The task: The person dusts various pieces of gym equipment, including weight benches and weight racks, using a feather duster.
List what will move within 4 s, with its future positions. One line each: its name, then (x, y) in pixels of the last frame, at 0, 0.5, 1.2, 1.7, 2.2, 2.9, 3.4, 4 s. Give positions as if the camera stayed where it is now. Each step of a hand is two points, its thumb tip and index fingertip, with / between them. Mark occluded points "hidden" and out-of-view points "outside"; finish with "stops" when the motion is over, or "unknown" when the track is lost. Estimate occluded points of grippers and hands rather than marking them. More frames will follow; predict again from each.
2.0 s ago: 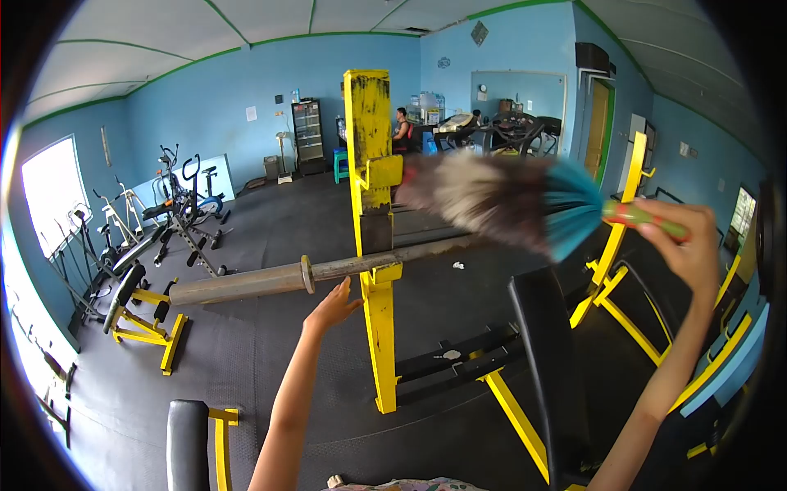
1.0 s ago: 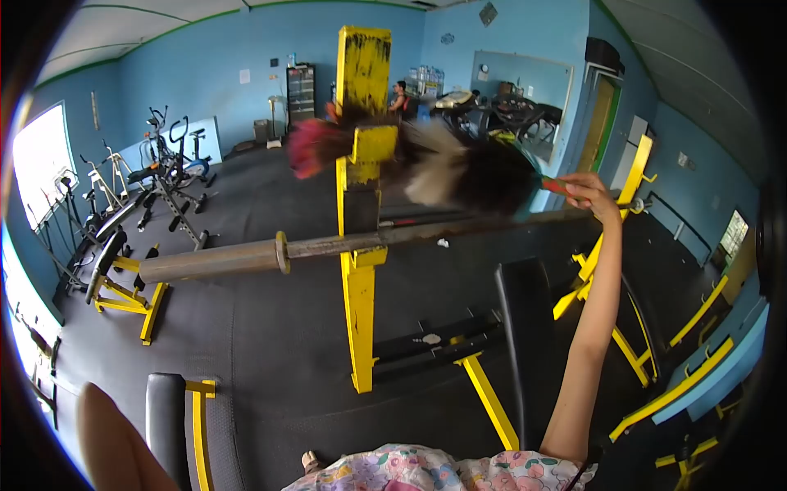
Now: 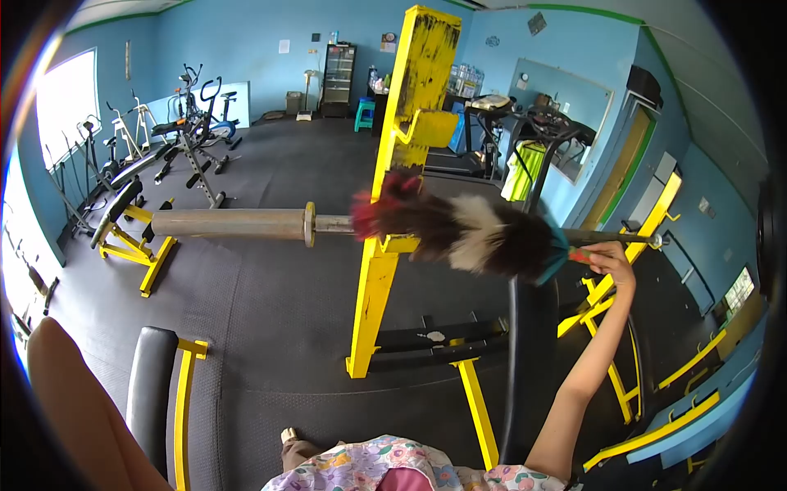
multicolored feather duster: (477, 233) (524, 225) (271, 235) (245, 259) (377, 286) (270, 274) (254, 280) (296, 294)
left hand: (140, 454)/(100, 458) (121, 457)/(89, 451) unknown
right hand: (590, 254)/(580, 248) (612, 288)/(606, 278) (332, 376)/(344, 360) (266, 398)/(279, 387) (346, 429)/(362, 422) (313, 399)/(325, 387) (273, 404)/(282, 393) (282, 419)/(295, 410)

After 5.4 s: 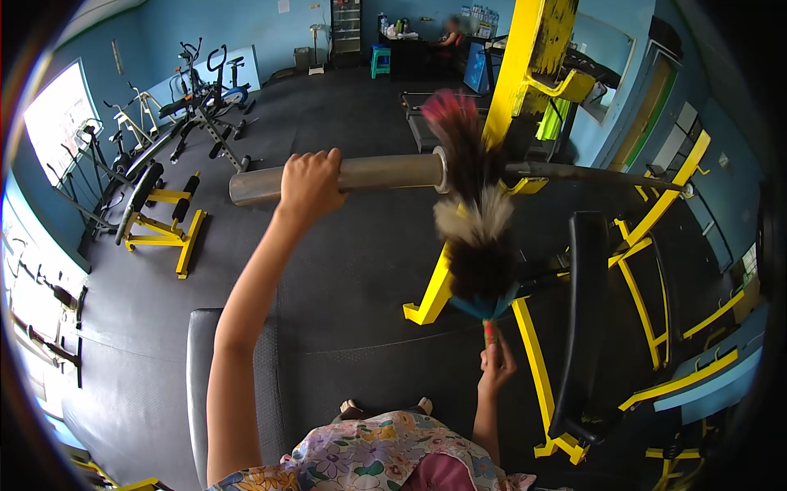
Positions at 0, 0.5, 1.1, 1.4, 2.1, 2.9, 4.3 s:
multicolored feather duster: (476, 221) (464, 233) (403, 228) (358, 226) (143, 396) outside outside
left hand: (330, 178)/(331, 157) (354, 181)/(353, 157) (286, 261)/(245, 242) (279, 438)/(254, 437) outside outside outside
right hand: (492, 347)/(497, 333) (486, 341)/(488, 329) (457, 328)/(451, 315) (416, 332)/(410, 319) (201, 445)/(209, 454) outside outside

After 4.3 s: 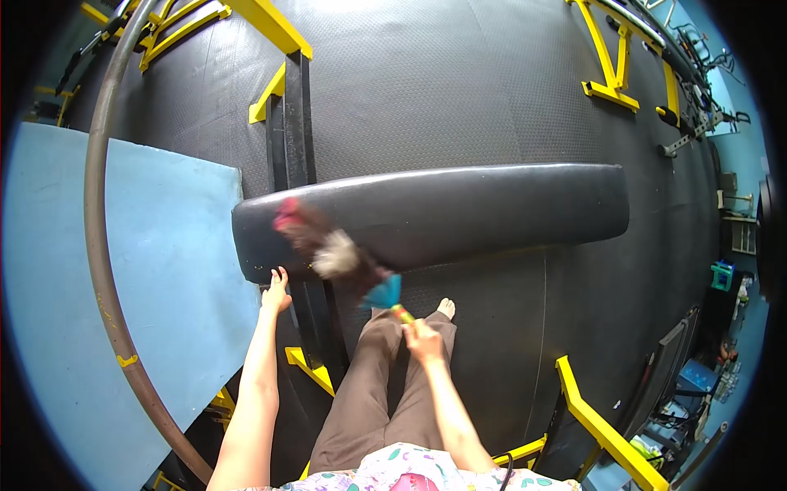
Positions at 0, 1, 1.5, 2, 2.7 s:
multicolored feather duster: (344, 263) (512, 238) (539, 211) (508, 232) (536, 236)
left hand: (282, 297)/(280, 264) (290, 294)/(284, 269) (436, 255)/(444, 225) (439, 266)/(452, 224) (444, 268)/(455, 225)
right hand: (405, 325)/(416, 328) (498, 321)/(500, 325) (560, 282)/(561, 293) (553, 289)/(559, 291) (574, 292)/(577, 295)

